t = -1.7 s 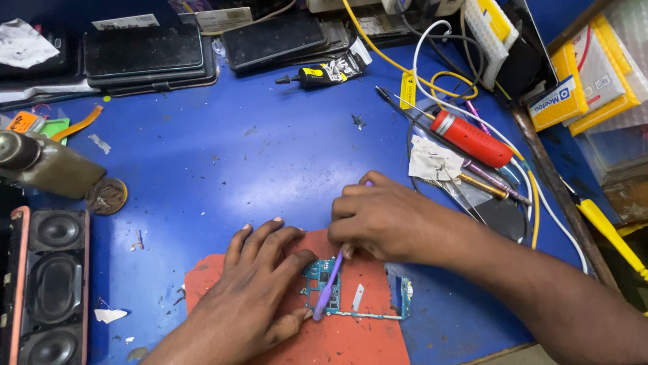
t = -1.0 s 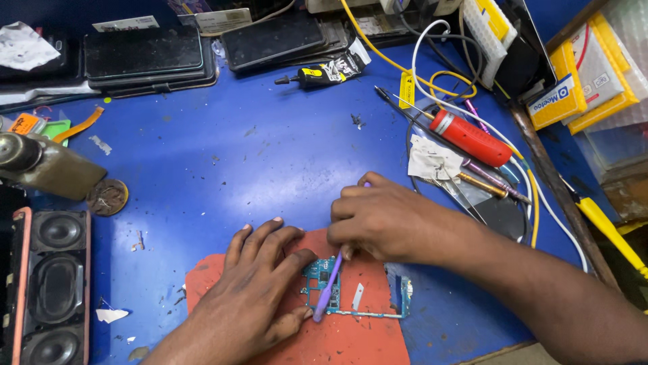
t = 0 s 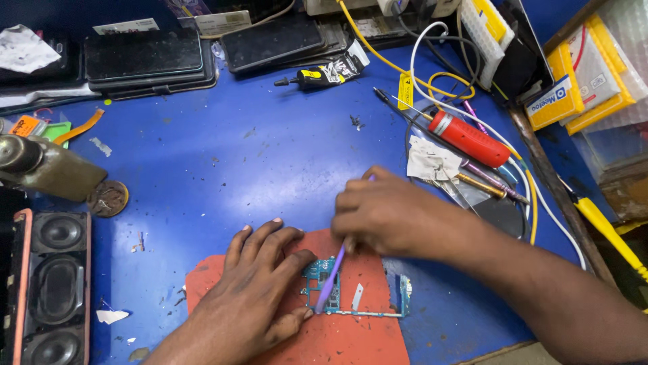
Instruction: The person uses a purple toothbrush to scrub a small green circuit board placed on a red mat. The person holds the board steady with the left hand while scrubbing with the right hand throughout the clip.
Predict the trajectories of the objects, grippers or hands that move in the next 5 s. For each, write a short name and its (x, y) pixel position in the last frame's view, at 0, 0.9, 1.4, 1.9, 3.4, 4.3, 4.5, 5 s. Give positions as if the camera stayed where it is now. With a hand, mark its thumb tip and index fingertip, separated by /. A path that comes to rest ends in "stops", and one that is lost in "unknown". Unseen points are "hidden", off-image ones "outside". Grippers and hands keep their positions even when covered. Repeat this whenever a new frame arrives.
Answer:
purple toothbrush: (336, 266) (347, 238) (337, 266) (344, 252) (345, 242) (342, 261) (343, 254) (341, 261)
right hand: (354, 242)/(351, 232) (355, 232)/(358, 221) (356, 242)/(354, 231) (360, 237)/(357, 231) (359, 232)/(354, 226) (361, 244)/(359, 236) (366, 236)/(355, 231) (355, 248)/(356, 237)

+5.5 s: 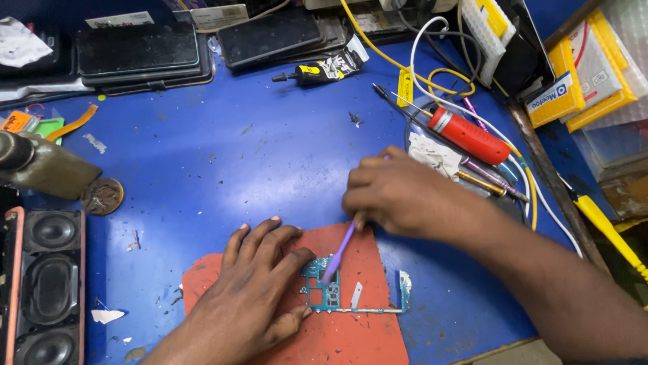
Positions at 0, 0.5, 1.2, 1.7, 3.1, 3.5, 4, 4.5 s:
purple toothbrush: (345, 241) (339, 268) (337, 269) (346, 237) (346, 237) (342, 248) (338, 266) (346, 237)
right hand: (361, 231)/(356, 226) (358, 248)/(357, 236) (356, 248)/(356, 239) (352, 228)/(354, 219) (352, 231)/(353, 222) (364, 235)/(357, 230) (357, 246)/(355, 236) (354, 229)/(356, 220)

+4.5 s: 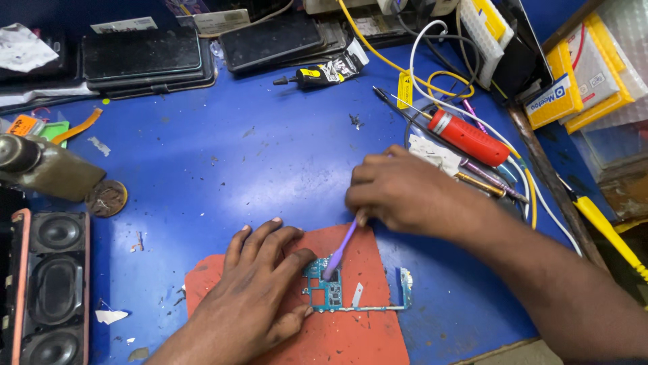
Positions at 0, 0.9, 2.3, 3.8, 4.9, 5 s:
purple toothbrush: (346, 237) (338, 268) (338, 268) (347, 246) (347, 240) (343, 251)
right hand: (355, 229)/(356, 220) (355, 247)/(354, 238) (355, 247)/(353, 236) (358, 235)/(356, 227) (356, 230)/(359, 220) (360, 237)/(357, 228)

